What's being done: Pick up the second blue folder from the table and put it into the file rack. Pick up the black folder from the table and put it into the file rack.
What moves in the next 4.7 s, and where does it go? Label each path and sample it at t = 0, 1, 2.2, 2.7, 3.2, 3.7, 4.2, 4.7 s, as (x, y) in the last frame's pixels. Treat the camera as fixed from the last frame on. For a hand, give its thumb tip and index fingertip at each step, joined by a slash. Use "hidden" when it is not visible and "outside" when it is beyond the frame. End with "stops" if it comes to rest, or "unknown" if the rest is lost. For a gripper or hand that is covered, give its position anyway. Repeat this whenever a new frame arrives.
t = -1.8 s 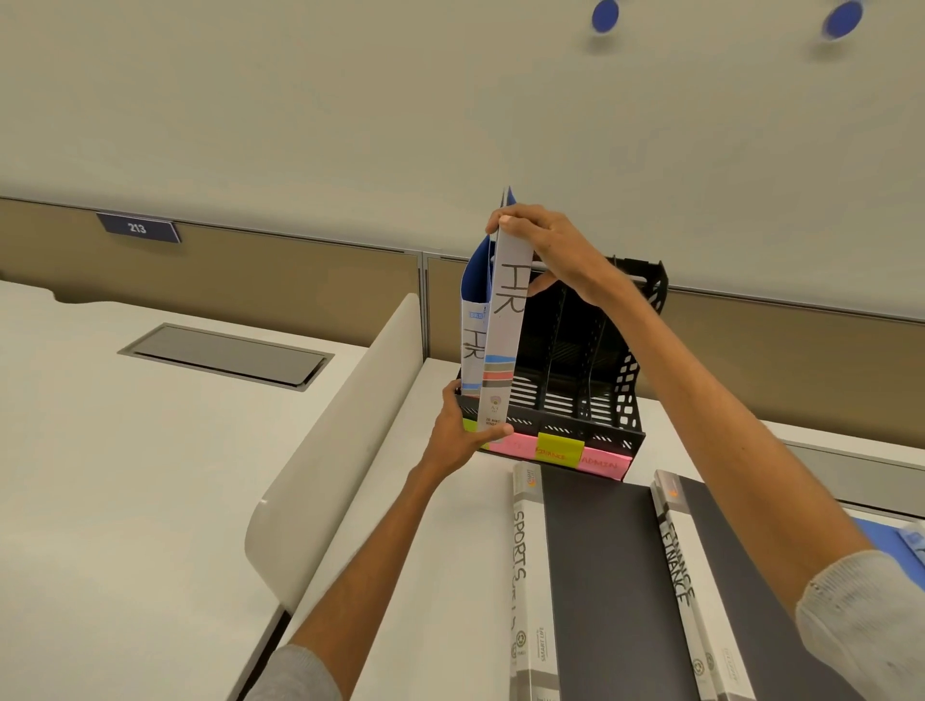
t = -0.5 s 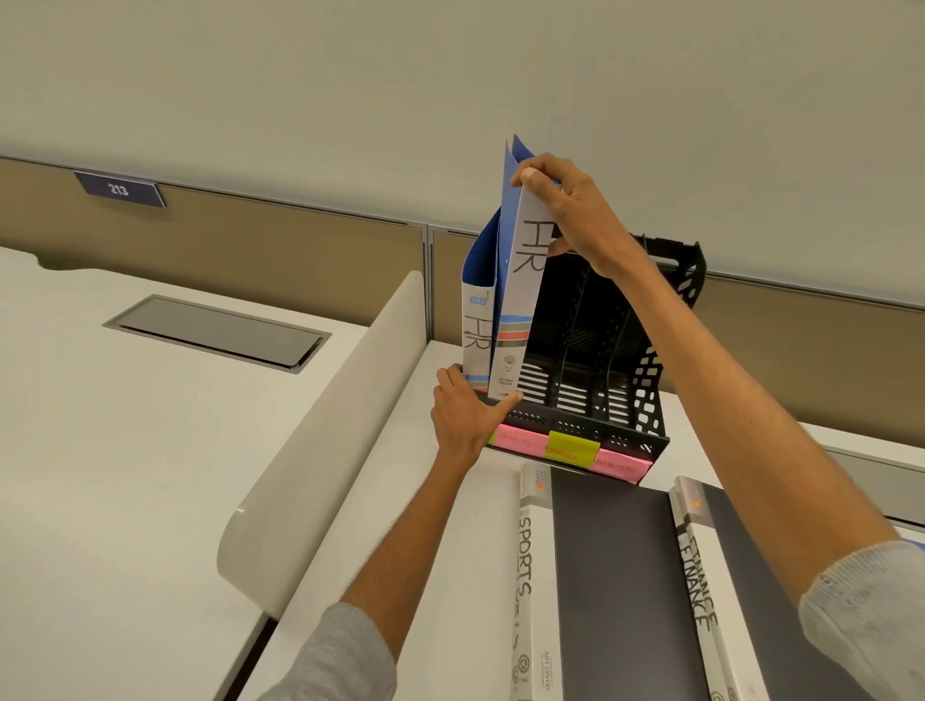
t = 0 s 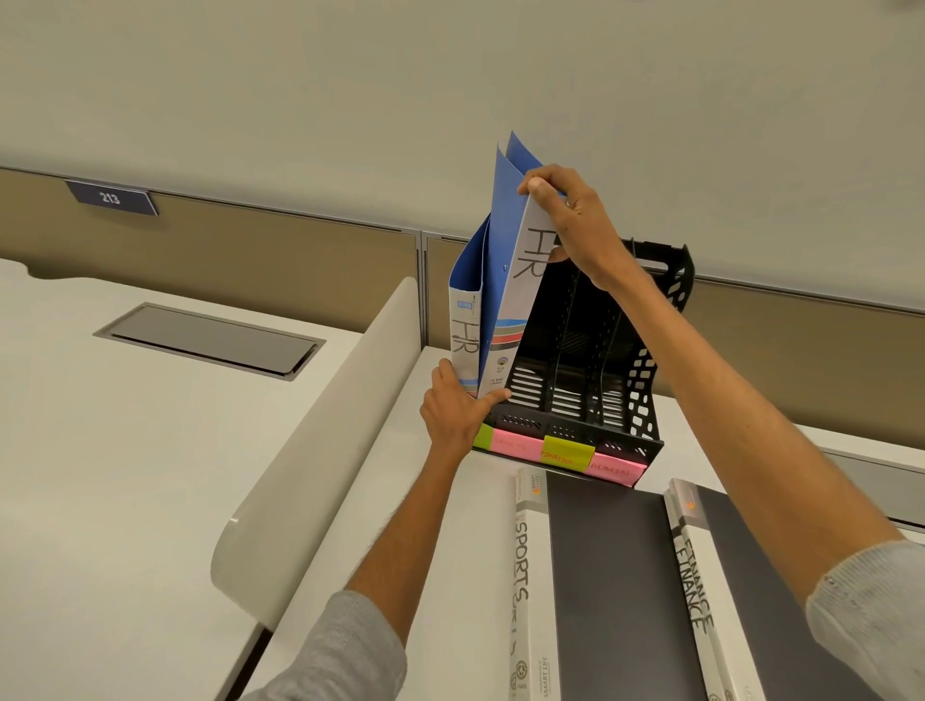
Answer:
blue HR folder: (515, 282) (521, 280) (510, 295) (505, 297) (494, 326) stops
left hand: (508, 385)/(455, 371) (507, 388)/(458, 376) (505, 394)/(455, 379) (512, 404)/(460, 375) (482, 442)/(464, 380) (473, 449)/(463, 398) (498, 538)/(476, 485) (569, 612)/(528, 580)
right hand: (538, 178)/(524, 191) (542, 187)/(529, 195) (512, 226)/(497, 230) (508, 213)/(484, 220) (489, 279)/(473, 272) (517, 307)/(518, 271) (586, 449)/(579, 442) (665, 599)/(658, 580)

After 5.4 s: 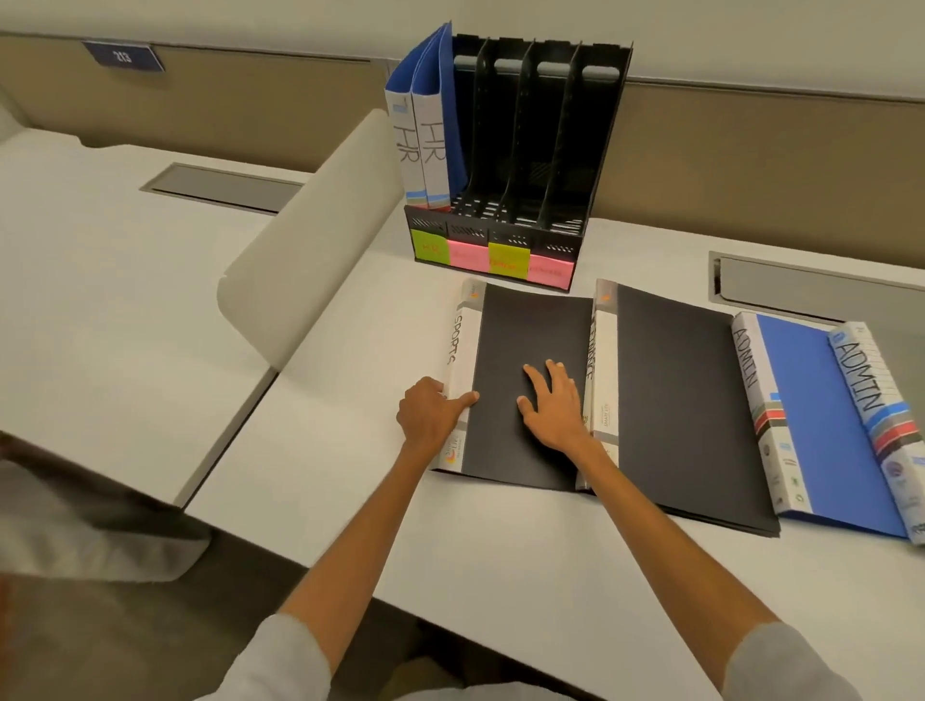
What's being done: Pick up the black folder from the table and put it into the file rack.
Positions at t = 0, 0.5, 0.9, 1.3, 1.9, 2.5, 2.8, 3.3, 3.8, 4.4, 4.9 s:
black SPORTS folder: (517, 383) (518, 383) (519, 357) (501, 323) (469, 249) (455, 146) (463, 103) (475, 79) (480, 98) (478, 96) (463, 97)
left hand: (478, 389)/(441, 394) (478, 401)/(443, 399) (467, 350)/(449, 346) (450, 301)/(436, 292) (394, 286)/(377, 271) (409, 210)/(401, 192) (426, 177)/(411, 150) (446, 158)/(428, 124) (443, 207)/(440, 170) (447, 201)/(424, 221) (458, 201)/(422, 206)
right hand: (523, 395)/(532, 363) (515, 394)/(525, 366) (510, 330)/(539, 302) (490, 225)/(523, 199) (453, 69)/(464, 66) outside outside outside outside outside outside

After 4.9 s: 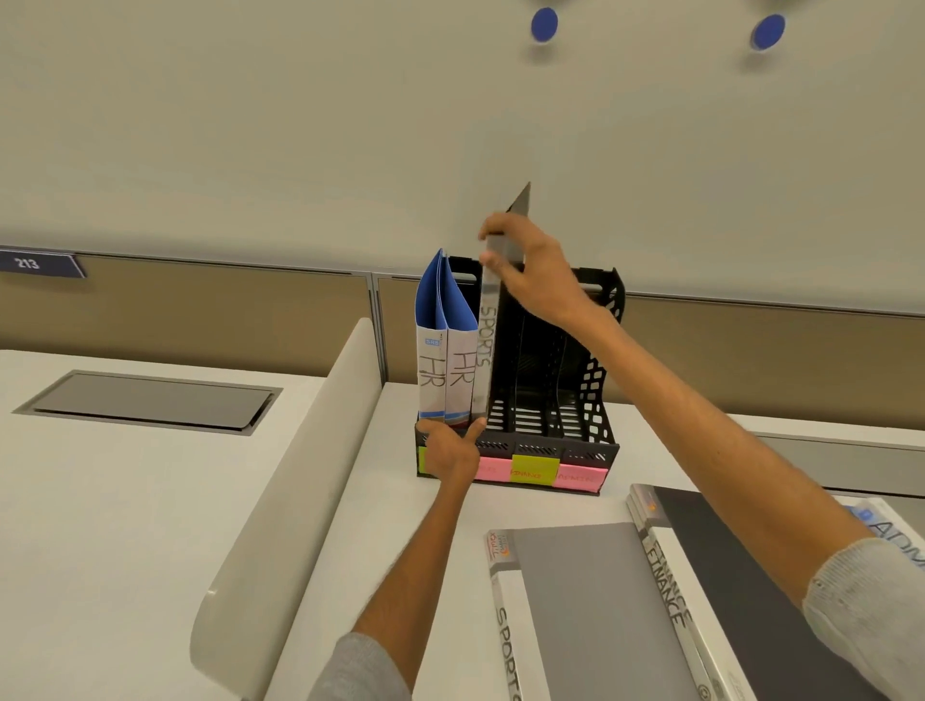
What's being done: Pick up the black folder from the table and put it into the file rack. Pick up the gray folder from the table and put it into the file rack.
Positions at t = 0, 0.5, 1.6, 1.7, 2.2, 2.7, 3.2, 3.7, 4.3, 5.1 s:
black SPORTS folder: (488, 325) (483, 345) stops
gray SPORTS folder: (585, 614) (585, 614) (585, 614) (585, 614) (585, 614) (585, 614) (577, 629) (586, 623) (595, 592) (578, 522)
left hand: (481, 420)/(435, 424) (493, 422)/(436, 426) (497, 438)/(448, 437) (499, 442)/(448, 440) (503, 493)/(453, 477) (518, 569)/(462, 544) (537, 634)/(491, 606) (522, 589)/(520, 599) (583, 616)/(546, 521) (578, 688)/(556, 612)
right hand: (485, 253)/(484, 237) (478, 302)/(478, 289) (487, 327)/(485, 285) (495, 339)/(499, 286) (541, 435)/(550, 367) (566, 548)/(570, 511) (563, 637)/(566, 596) (573, 614)/(568, 588) (549, 505)/(563, 456) (558, 416)/(562, 403)

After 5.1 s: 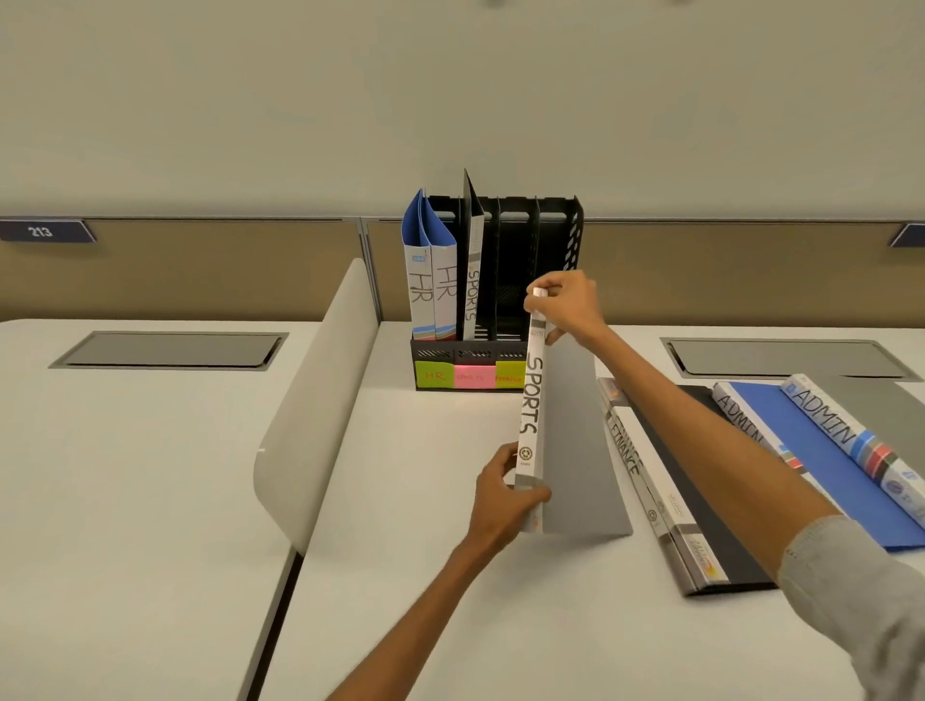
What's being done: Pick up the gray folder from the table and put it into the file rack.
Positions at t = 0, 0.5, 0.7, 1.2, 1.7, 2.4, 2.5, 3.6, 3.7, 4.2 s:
gray SPORTS folder: (556, 419) (517, 317) (512, 284) (486, 243) (479, 262) (478, 247) (479, 247) (473, 273) (474, 274) (479, 281)
left hand: (547, 492)/(531, 451) (523, 412)/(502, 365) (538, 376)/(499, 330) (506, 331)/(475, 286) (481, 347)/(453, 332) (476, 330)/(455, 336) (475, 330)/(454, 336) (482, 339)/(453, 340) (482, 346)/(453, 339) (494, 397)/(471, 366)
right hand: (525, 304)/(528, 294) (515, 204)/(515, 184) (513, 166)/(509, 142) (484, 149)/(486, 130) (474, 177)/(471, 160) (473, 178)/(472, 160) (474, 177)/(473, 161) (472, 239)/(471, 205) (473, 242)/(474, 207) (507, 296)/(516, 261)

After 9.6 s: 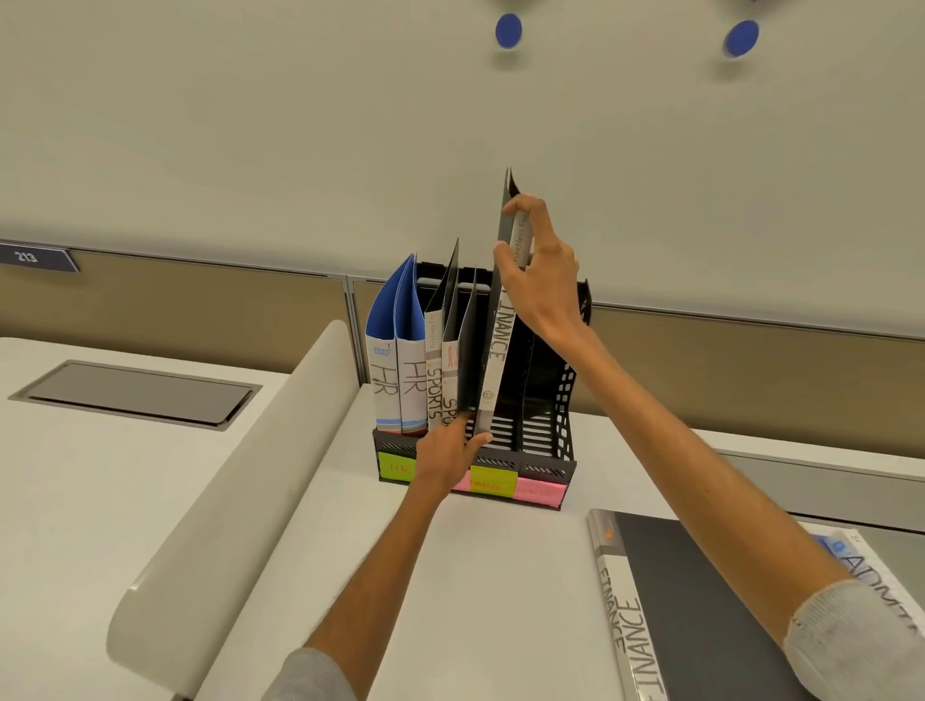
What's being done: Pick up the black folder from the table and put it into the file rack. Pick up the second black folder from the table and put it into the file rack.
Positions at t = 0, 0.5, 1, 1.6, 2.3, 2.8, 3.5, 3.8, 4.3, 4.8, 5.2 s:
black FINANCE folder: (502, 315) (505, 317) (502, 360) (495, 360) (491, 360) (503, 360) stops
black FINANCE folder: (687, 607) (687, 607) (687, 607) (687, 607) (687, 607) (687, 607) (687, 607) (676, 639) (680, 630) (659, 509) (639, 440)
left hand: (489, 430)/(470, 416) (493, 434)/(472, 445) (530, 450)/(470, 417) (496, 435)/(482, 433) (486, 449)/(472, 438) (510, 531)/(487, 514) (647, 640)/(597, 616) (679, 693)/(614, 654) (695, 679)/(637, 632) (721, 588)/(666, 529) (704, 542)/(678, 484)
right hand: (502, 243)/(510, 212) (520, 238)/(523, 218) (553, 284)/(544, 274) (487, 327)/(483, 307) (489, 347)/(498, 289) (596, 478)/(609, 445) (714, 649)/(707, 618) (717, 690)/(711, 648) (718, 680)/(711, 643) (726, 539)/(723, 516) (776, 347)/(790, 310)

